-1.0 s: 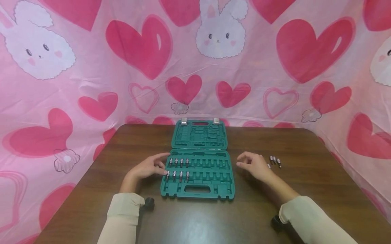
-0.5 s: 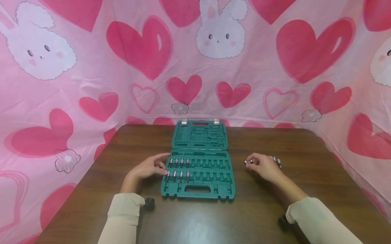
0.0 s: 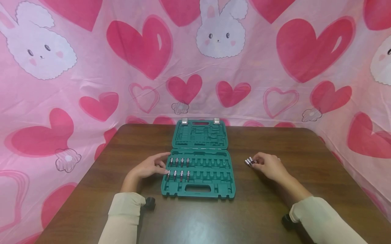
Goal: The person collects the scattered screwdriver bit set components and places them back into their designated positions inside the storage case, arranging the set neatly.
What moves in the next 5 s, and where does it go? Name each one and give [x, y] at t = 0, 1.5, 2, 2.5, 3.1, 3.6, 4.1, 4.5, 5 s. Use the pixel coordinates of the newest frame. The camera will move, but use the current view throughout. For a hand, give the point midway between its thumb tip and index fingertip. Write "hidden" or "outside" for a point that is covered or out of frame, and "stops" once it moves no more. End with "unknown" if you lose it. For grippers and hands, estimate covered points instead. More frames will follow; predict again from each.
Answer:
silver screwdriver bit socket: hidden [269, 165] [270, 165] [269, 165] [269, 166] [262, 160] [253, 158] [246, 157] [237, 157]
right hand: [254, 164] [268, 166] [269, 167] [270, 167] [270, 167] [264, 161] [253, 159] [245, 159] [237, 158]

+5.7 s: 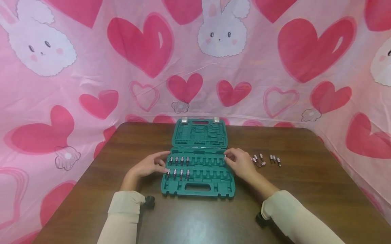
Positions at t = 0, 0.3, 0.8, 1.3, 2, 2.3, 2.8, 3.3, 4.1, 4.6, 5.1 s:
silver screwdriver bit socket: [225, 157] [220, 157] [213, 156] [208, 156] [200, 156] [196, 156] [194, 157] [193, 159] stops
right hand: [225, 157] [220, 158] [213, 157] [208, 157] [199, 157] [195, 158] [194, 157] [192, 159] [193, 158] [193, 158] [202, 157]

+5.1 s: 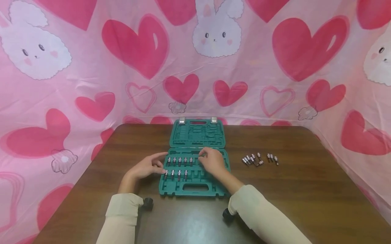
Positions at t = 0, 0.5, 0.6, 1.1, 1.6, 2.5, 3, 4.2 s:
right hand: [199, 157] [209, 160] [211, 160] [218, 161] [233, 160] [251, 158] [258, 159] [262, 164]

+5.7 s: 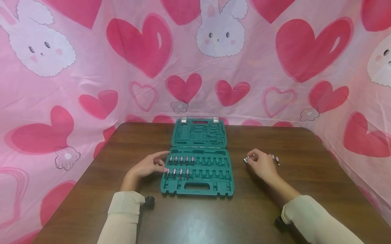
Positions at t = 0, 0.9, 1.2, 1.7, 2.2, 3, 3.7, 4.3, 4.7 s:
silver screwdriver bit socket: [247, 158] [236, 156] [231, 156] [220, 156] [213, 157] [203, 156] [201, 156] [198, 159] [198, 160]
right hand: [249, 158] [237, 158] [231, 157] [220, 158] [213, 158] [203, 157] [200, 158] [197, 159] [196, 158]

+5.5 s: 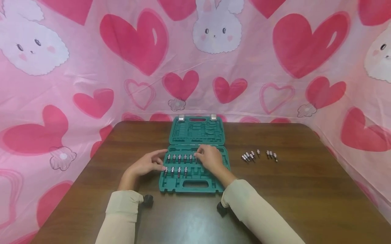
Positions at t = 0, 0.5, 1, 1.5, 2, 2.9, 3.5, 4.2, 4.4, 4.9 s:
right hand: [196, 156] [196, 156] [197, 156] [205, 156] [216, 154] [234, 154] [242, 154] [253, 155] [256, 155] [260, 158]

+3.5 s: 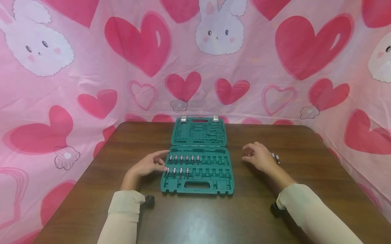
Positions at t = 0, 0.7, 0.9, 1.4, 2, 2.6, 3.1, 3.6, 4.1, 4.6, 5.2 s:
right hand: [244, 155] [255, 157] [258, 157] [262, 159] [267, 159] [272, 161] [275, 161] [277, 160] [278, 162] [280, 161] [275, 156]

